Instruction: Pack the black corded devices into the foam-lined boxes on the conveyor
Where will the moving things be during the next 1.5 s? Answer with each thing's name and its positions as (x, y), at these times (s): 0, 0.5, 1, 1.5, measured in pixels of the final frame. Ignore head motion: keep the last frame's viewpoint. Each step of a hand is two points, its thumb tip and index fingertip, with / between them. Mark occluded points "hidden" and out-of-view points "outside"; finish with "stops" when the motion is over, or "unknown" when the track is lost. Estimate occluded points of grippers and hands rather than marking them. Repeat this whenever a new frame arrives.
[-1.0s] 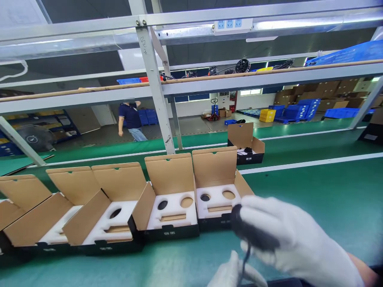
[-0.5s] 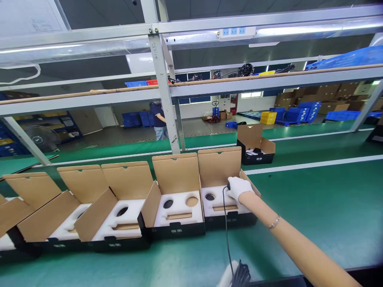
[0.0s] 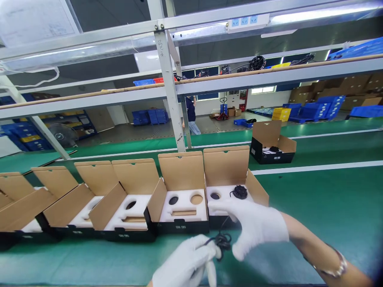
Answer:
black round corded device: (239, 192) (237, 203) (244, 190) (239, 189)
left hand: (216, 251)/(219, 264) (236, 186)/(243, 200) unknown
right hand: (232, 253)/(207, 206) (244, 202)/(229, 183) (253, 177)/(250, 180) (235, 190)/(232, 191)

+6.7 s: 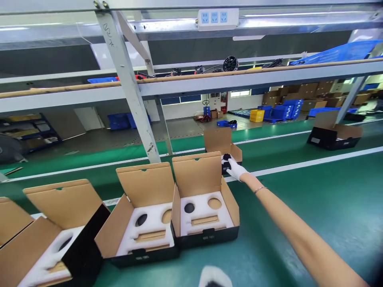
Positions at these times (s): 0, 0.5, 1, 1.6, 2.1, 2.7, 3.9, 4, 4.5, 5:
black round corded device: hidden outside outside outside outside outside (228, 221) (210, 244) (242, 229) (239, 221)
open black foam-lined box: (223, 153) (297, 178) stops
right hand: (228, 169)/(228, 159) outside/(247, 282) outside outside outside outside (217, 206)/(219, 193) (205, 267)/(194, 206) (239, 209)/(223, 189) (239, 191)/(234, 192)

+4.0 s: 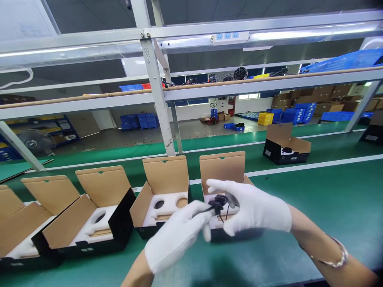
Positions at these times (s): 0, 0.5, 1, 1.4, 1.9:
black round corded device: (224, 203) (247, 199) (245, 199) (242, 199) (226, 198)
left hand: (208, 210)/(213, 217) (242, 188)/(241, 196) (230, 174)/(223, 172) (236, 189)/(231, 189) (218, 205)/(217, 198)
right hand: (221, 217)/(211, 183) (245, 187)/(232, 173) (245, 176)/(241, 179) (237, 187)/(236, 187) (217, 189)/(217, 183)

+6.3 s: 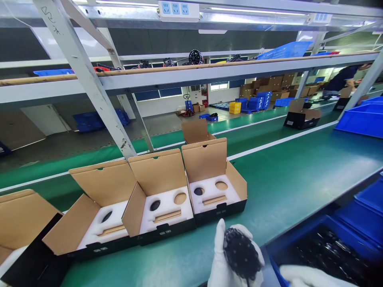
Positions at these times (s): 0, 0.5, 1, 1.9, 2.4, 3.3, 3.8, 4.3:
black round corded device: (241, 253) (265, 260) (254, 260) (218, 174) (216, 184) (217, 181) (219, 182) (220, 183)

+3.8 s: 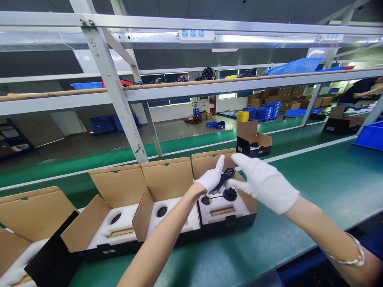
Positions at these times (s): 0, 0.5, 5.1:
black round corded device: (230, 194) (230, 194) (201, 158)
open black foam-lined box: (221, 196) (221, 196) (196, 155)
left hand: (226, 160)/(231, 184) (207, 155)/(220, 167) (170, 232)/(196, 231)
right hand: (231, 178)/(231, 160) (229, 180)/(231, 180) (207, 169)/(206, 168)

